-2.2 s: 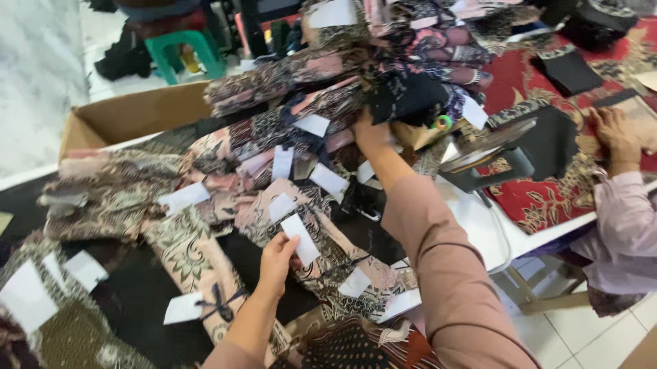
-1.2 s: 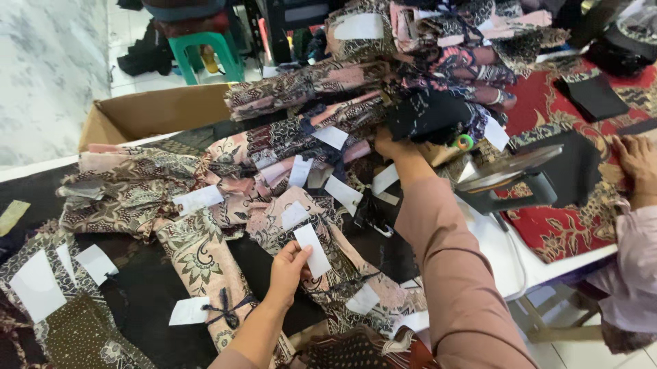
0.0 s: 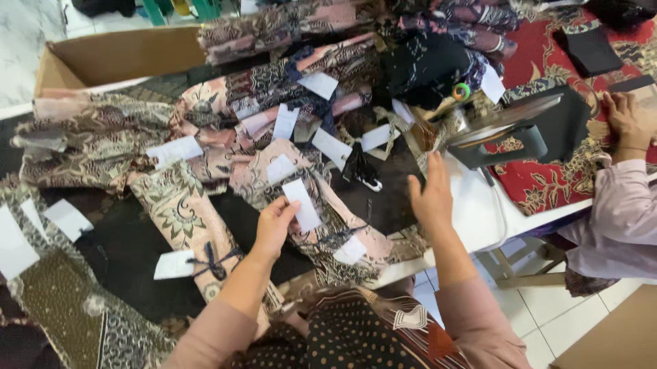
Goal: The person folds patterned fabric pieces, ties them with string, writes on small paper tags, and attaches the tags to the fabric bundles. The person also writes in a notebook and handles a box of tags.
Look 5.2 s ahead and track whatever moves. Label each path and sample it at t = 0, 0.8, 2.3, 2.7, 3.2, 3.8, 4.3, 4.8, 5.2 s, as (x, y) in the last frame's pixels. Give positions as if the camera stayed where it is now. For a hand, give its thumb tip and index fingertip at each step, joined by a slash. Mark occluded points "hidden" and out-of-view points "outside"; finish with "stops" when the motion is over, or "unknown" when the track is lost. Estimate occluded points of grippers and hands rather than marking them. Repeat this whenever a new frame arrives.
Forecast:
white paper tag: (302, 205) (283, 285) (271, 271) (271, 286) (284, 293) (284, 291) (288, 289) (266, 256) (237, 271)
blue and white thread snips: hidden (379, 202) (362, 222) (387, 208) stops
rolled peach floral fabric bundle tied with string and tag: (195, 234) (195, 234) (195, 234) (195, 234) (195, 234) (195, 234) (195, 234) (195, 234) (214, 252)
dark navy fabric bundle: (426, 67) (426, 67) (426, 67) (426, 67) (419, 68) (420, 66) (388, 111) stops
left hand: (297, 204)/(301, 205) (279, 268)/(285, 257) (273, 261)/(261, 233) (277, 265)/(283, 260) (291, 272)/(297, 270) (291, 269)/(298, 269) (296, 271)/(303, 264) (257, 261)/(267, 250) (216, 268)/(203, 266)
right hand: (410, 178)/(428, 153) (389, 209)/(391, 195) (359, 229)/(367, 215) (448, 135)/(462, 115) (456, 70)/(475, 48) (390, 97)/(399, 52) (461, 91)/(470, 79) (450, 95)/(454, 93) (471, 91)/(473, 92)

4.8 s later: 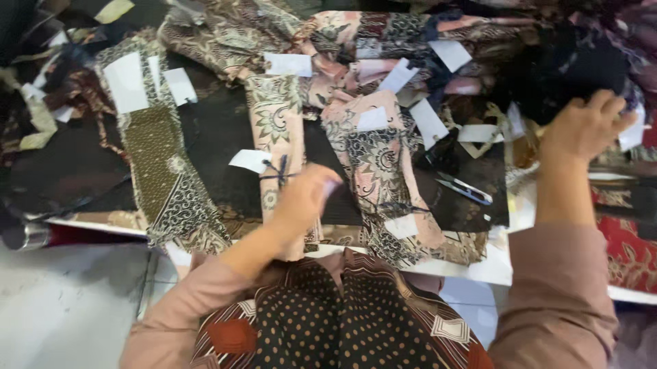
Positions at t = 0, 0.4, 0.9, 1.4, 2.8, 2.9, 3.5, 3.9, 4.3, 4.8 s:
white paper tag: (330, 187) (299, 188) (258, 190) (331, 210) (326, 174) stops
black pen: hidden hidden (482, 193) (373, 224) (319, 217) (320, 216) (352, 230) (336, 203) (340, 212) (363, 180)
rolled peach floral fabric bundle tied with string and tag: (278, 154) (283, 163) (246, 156) (246, 156) (246, 156) (246, 156) (246, 156) (252, 157) stops
left hand: (320, 187)/(333, 181) (278, 179)/(264, 173) (246, 147)/(269, 148) (305, 178)/(340, 163) (304, 206)/(289, 174) (298, 207)/(280, 171) (284, 205)/(287, 186) (215, 138)/(184, 115) (226, 193)/(227, 188) (293, 232)/(288, 210)
right hand: (578, 108)/(582, 108) (603, 113)/(604, 116) (516, 192)/(519, 183) (345, 217)/(352, 202) (327, 227)/(342, 226) (326, 229)/(343, 228) (332, 222)/(328, 213) (325, 200)/(319, 184) (328, 207)/(321, 189) (344, 166)/(333, 151)

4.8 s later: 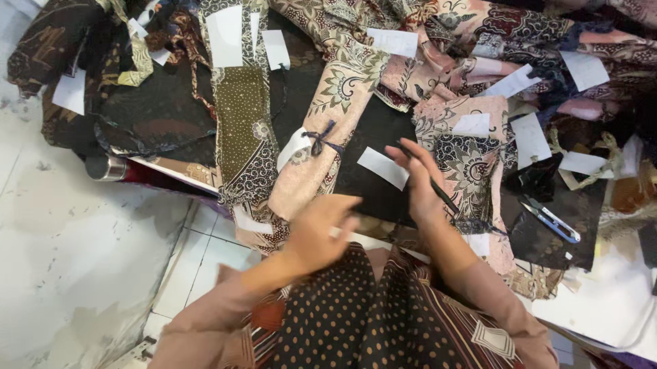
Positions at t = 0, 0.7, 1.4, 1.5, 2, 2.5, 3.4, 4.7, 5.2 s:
white paper tag: (383, 168) (368, 174) stops
black pen: (431, 182) (398, 208) (395, 208) (394, 214) (393, 208) (394, 209) (398, 206) stops
left hand: (351, 218)/(351, 195) (365, 220)/(364, 187) stops
right hand: (416, 164)/(406, 145) (372, 187)/(378, 187) (368, 190)/(374, 190) (369, 189)/(376, 190) (370, 187)/(375, 189) (371, 186)/(377, 189) (377, 184)/(381, 185) stops

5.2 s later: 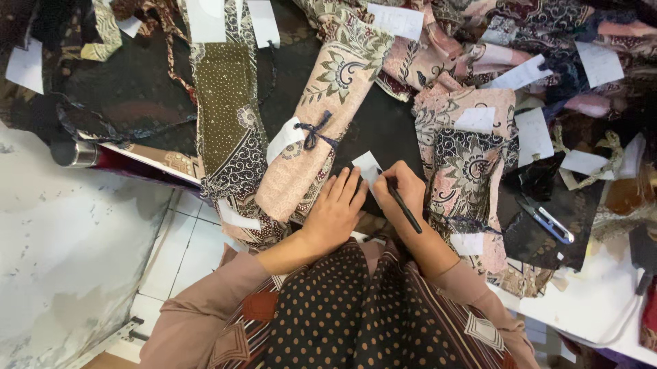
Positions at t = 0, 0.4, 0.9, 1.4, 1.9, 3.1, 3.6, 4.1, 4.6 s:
black pen: (401, 203) (408, 207) (396, 203) (404, 209) (417, 207) (428, 192) (413, 191) stops
left hand: (360, 214)/(365, 179) (361, 214)/(365, 180) (361, 213)/(364, 178) (359, 209)/(370, 182) (364, 213)/(370, 182) (335, 194)/(333, 176) (368, 218)/(370, 178) stops
right hand: (381, 174)/(387, 176) (384, 175)/(389, 177) (369, 178)/(375, 180) (378, 187)/(383, 187) (389, 176)/(393, 174) (392, 175)/(394, 172) (383, 175)/(387, 176) (386, 175)/(389, 175) (389, 173)/(391, 173)

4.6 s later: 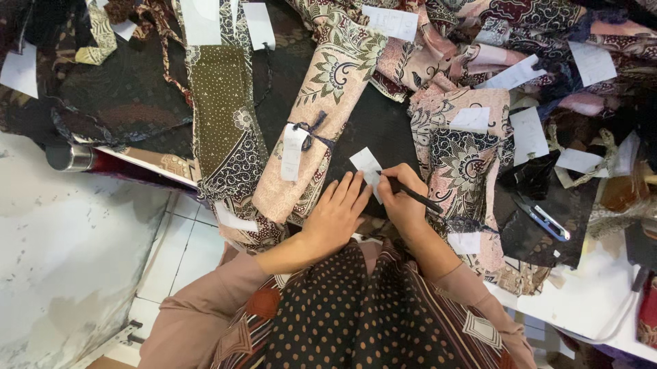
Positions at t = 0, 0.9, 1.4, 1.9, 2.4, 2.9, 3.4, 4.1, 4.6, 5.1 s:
white paper tag: (366, 169) (371, 170) (369, 159) (369, 157) (369, 160) (369, 163) (369, 163) (368, 161) stops
black pen: (412, 193) (421, 190) (418, 192) (412, 193) (417, 193) (427, 191) (426, 186) (419, 189) stops
left hand: (364, 219)/(367, 183) (365, 220)/(372, 184) (369, 215)/(374, 182) (370, 213)/(375, 181) (369, 213)/(374, 181) (366, 221)/(367, 187) (360, 213)/(352, 169) (370, 218)/(375, 181) stops

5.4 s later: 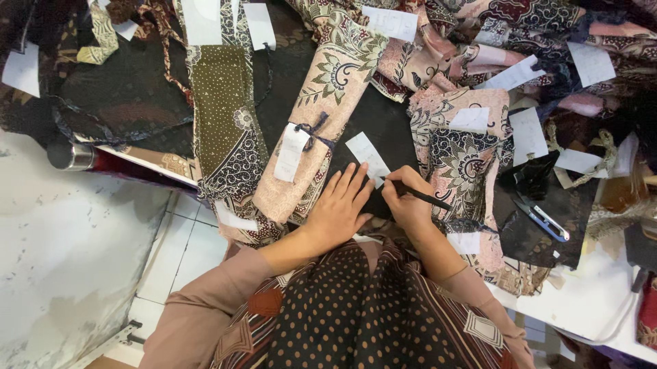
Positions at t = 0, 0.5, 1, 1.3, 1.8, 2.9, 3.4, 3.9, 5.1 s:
white paper tag: (368, 158) (367, 157) (367, 157) (372, 159) (394, 177) (394, 177) (394, 177) (394, 177) (366, 176)
black pen: (417, 194) (414, 195) (417, 192) (449, 179) (601, 219) (515, 277) (472, 256) (450, 250) (571, 203)
left hand: (369, 216)/(371, 178) (368, 216)/(370, 178) (369, 217)/(371, 179) (369, 216)/(369, 181) (385, 207)/(387, 177) (364, 179)/(368, 171) (404, 201)/(403, 196) (403, 208)/(405, 204) (362, 164)/(357, 147)
right hand: (386, 179)/(389, 179) (389, 178)/(392, 178) (390, 177)/(393, 177) (406, 177)/(406, 181) (573, 227)/(594, 241) (476, 267)/(488, 251) (443, 246)/(451, 233) (423, 237)/(422, 225) (527, 211)/(537, 203)

